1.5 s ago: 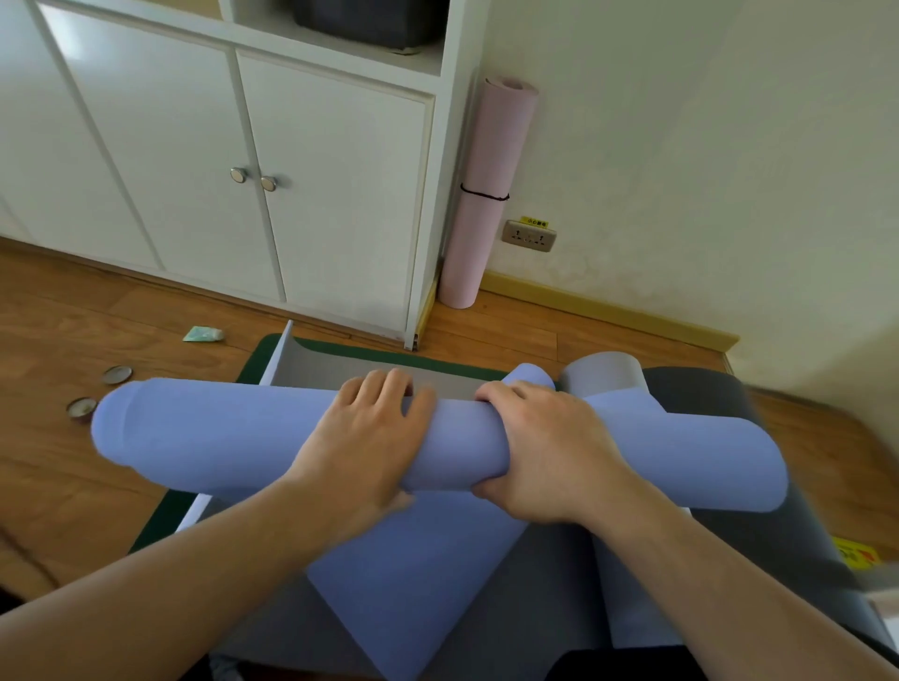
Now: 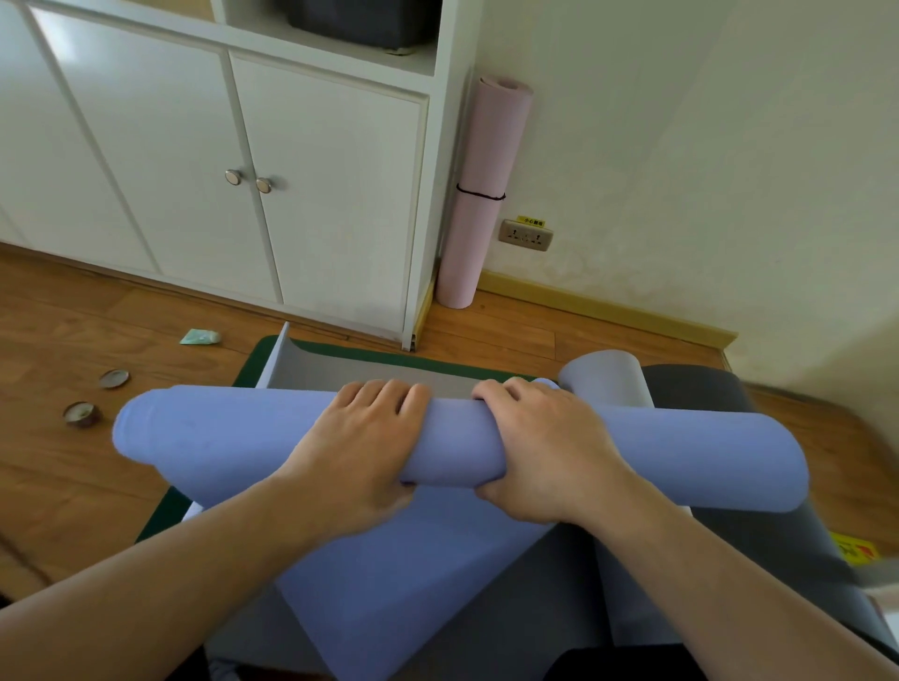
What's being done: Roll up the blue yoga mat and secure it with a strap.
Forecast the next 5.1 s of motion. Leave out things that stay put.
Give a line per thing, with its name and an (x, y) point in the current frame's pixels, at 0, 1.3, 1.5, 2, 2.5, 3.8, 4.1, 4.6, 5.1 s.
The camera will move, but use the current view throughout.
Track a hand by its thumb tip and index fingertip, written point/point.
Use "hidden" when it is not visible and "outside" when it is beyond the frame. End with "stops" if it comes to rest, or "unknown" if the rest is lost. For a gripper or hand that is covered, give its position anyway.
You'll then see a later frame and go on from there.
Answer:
blue yoga mat: (457, 447) (459, 454) (451, 449) (450, 455) (448, 457) (486, 431) (491, 436) (581, 502) (574, 502)
left hand: (412, 490)/(423, 414) (400, 510)/(414, 409) (408, 494)/(425, 399) (412, 497)/(430, 414) (414, 497)/(429, 407) (324, 384)/(325, 352) (351, 407)/(351, 347) (421, 421)/(403, 371) (378, 357)/(379, 358)
right hand: (472, 478)/(474, 407) (464, 489)/(468, 408) (469, 496)/(469, 389) (466, 493)/(465, 405) (464, 494)/(461, 394) (525, 454)/(507, 386) (530, 459)/(521, 385) (377, 469)/(434, 367) (403, 433)/(419, 362)

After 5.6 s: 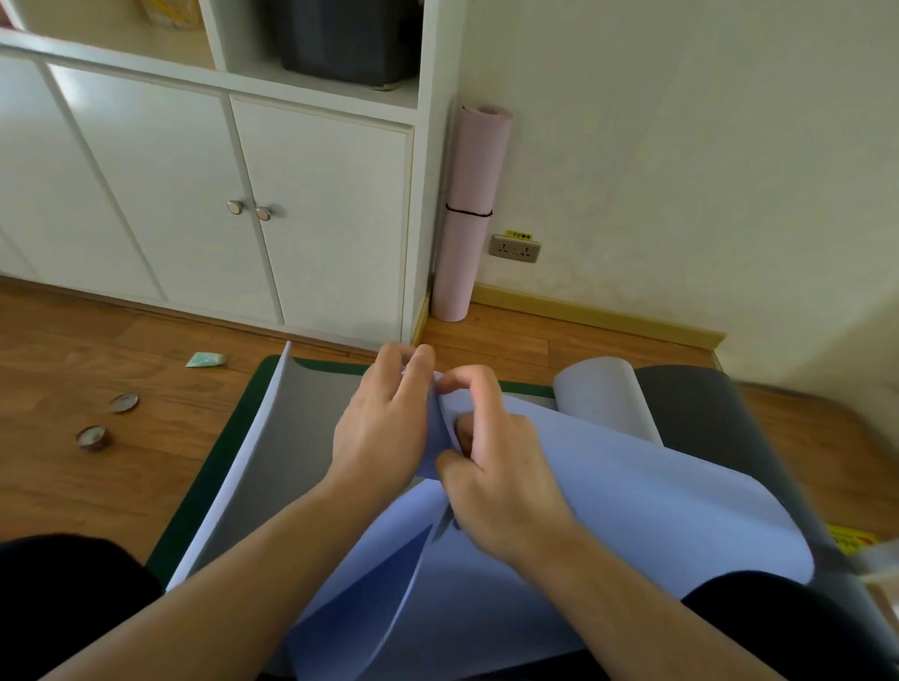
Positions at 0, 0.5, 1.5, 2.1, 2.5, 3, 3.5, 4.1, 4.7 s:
blue yoga mat: (597, 498) (611, 514) (589, 489) (616, 506) (615, 504) (534, 499) (496, 459) (469, 449) (511, 464)
left hand: (425, 347)/(433, 362) (435, 358)/(448, 398) (420, 346)/(438, 372) (410, 337)/(450, 362) (433, 347)/(458, 367) (421, 379)/(435, 373) (321, 362)/(361, 349) (405, 480)/(386, 398) (406, 498)/(410, 426)
right hand: (441, 442)/(434, 387) (412, 456)/(425, 425) (416, 444)/(420, 465) (429, 468)/(445, 476) (424, 470)/(437, 479) (476, 368)/(481, 384) (484, 493)/(483, 403) (473, 458)/(476, 408) (523, 506)/(499, 439)

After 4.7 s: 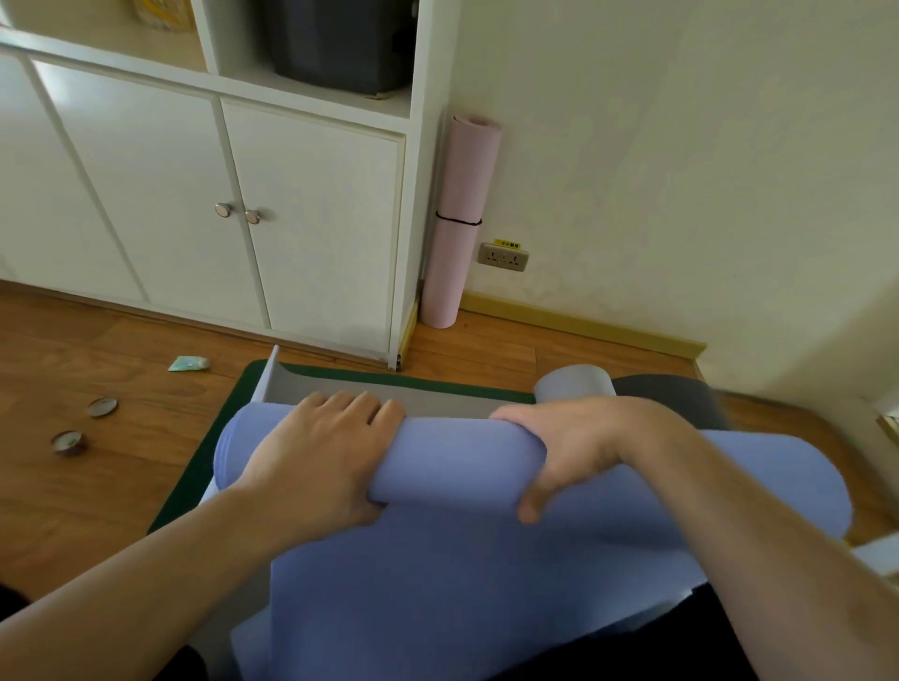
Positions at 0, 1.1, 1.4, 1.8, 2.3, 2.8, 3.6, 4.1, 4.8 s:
blue yoga mat: (499, 470) (460, 468) (446, 468) (425, 463) (424, 446) (433, 439) (444, 451) (437, 449) (442, 456)
left hand: (394, 505)/(399, 433) (386, 511)/(386, 436) (401, 519)/(396, 432) (388, 508)/(382, 433) (382, 481)/(394, 407) (403, 468)/(398, 400) (420, 492)/(422, 403) (414, 480)/(412, 403) (425, 511)/(418, 406)
right hand: (510, 512)/(487, 446) (477, 513)/(484, 448) (468, 484)/(477, 436) (468, 488)/(460, 422) (477, 488)/(455, 380) (474, 485)/(457, 378) (471, 474)/(457, 403) (463, 474)/(451, 388) (456, 484)/(450, 408)

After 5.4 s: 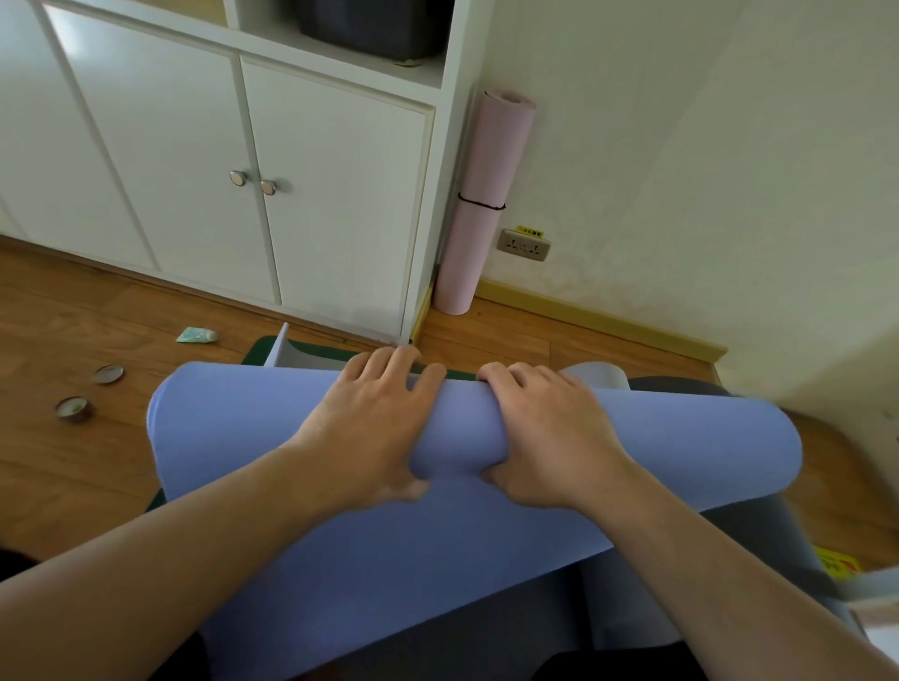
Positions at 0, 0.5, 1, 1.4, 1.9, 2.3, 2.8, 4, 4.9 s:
blue yoga mat: (461, 438) (458, 449) (462, 430) (468, 441) (465, 448) (455, 437) (456, 451) (446, 456) (444, 459)
left hand: (435, 476)/(443, 370) (436, 476)/(440, 386) (436, 448)/(441, 365) (430, 476)/(444, 364) (430, 500)/(440, 370) (432, 458)/(441, 364) (439, 471)/(447, 365) (434, 483)/(440, 396) (425, 502)/(443, 384)
right hand: (480, 466)/(479, 382) (482, 486)/(476, 384) (485, 478)/(484, 362) (481, 480)/(479, 391) (475, 484)/(477, 391) (475, 477)/(477, 364) (475, 503)/(473, 373) (462, 515)/(455, 389) (460, 495)/(461, 393)

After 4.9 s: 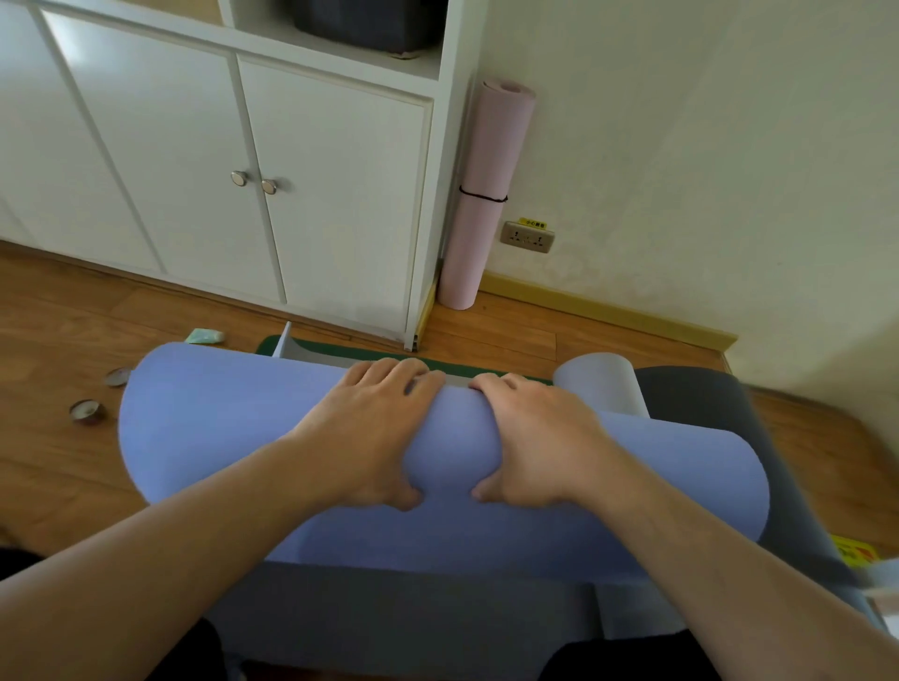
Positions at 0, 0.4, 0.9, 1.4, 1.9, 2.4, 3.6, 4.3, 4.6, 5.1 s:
left hand: (431, 495)/(447, 377) (437, 481)/(443, 386) (432, 477)/(444, 382) (431, 485)/(448, 382) (436, 508)/(451, 386) (441, 498)/(453, 383) (437, 501)/(445, 401) (439, 503)/(453, 386) (438, 499)/(453, 398) (436, 516)/(461, 389)
right hand: (467, 488)/(465, 386) (467, 501)/(468, 382) (464, 502)/(464, 375) (463, 491)/(462, 387) (464, 496)/(466, 399) (464, 487)/(456, 383) (458, 496)/(451, 389) (463, 489)/(456, 387) (456, 510)/(450, 392) (461, 508)/(459, 405)

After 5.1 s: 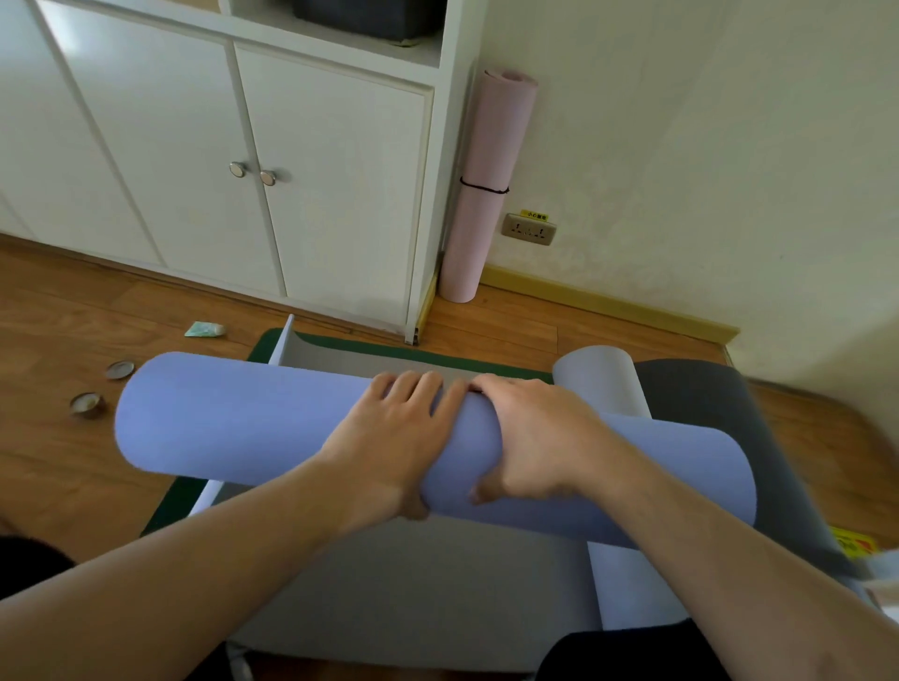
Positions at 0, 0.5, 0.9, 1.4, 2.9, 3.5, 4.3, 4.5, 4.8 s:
blue yoga mat: (457, 452) (439, 443) (460, 456) (437, 452) (611, 420) (675, 451) (493, 480) (491, 474) (494, 446)
left hand: (438, 508)/(462, 381) (436, 492)/(444, 388) (432, 503)/(460, 399) (433, 512)/(452, 388) (616, 495)/(625, 360) (772, 475)/(700, 302) (555, 317)/(580, 274) (533, 328)/(575, 255) (525, 330)/(579, 259)
right hand: (462, 499)/(461, 396) (464, 488)/(457, 379) (452, 505)/(457, 404) (470, 500)/(470, 405) (686, 470)/(730, 354) (760, 346)/(827, 195) (475, 404)/(497, 364) (470, 397)/(482, 340) (615, 232)/(578, 231)

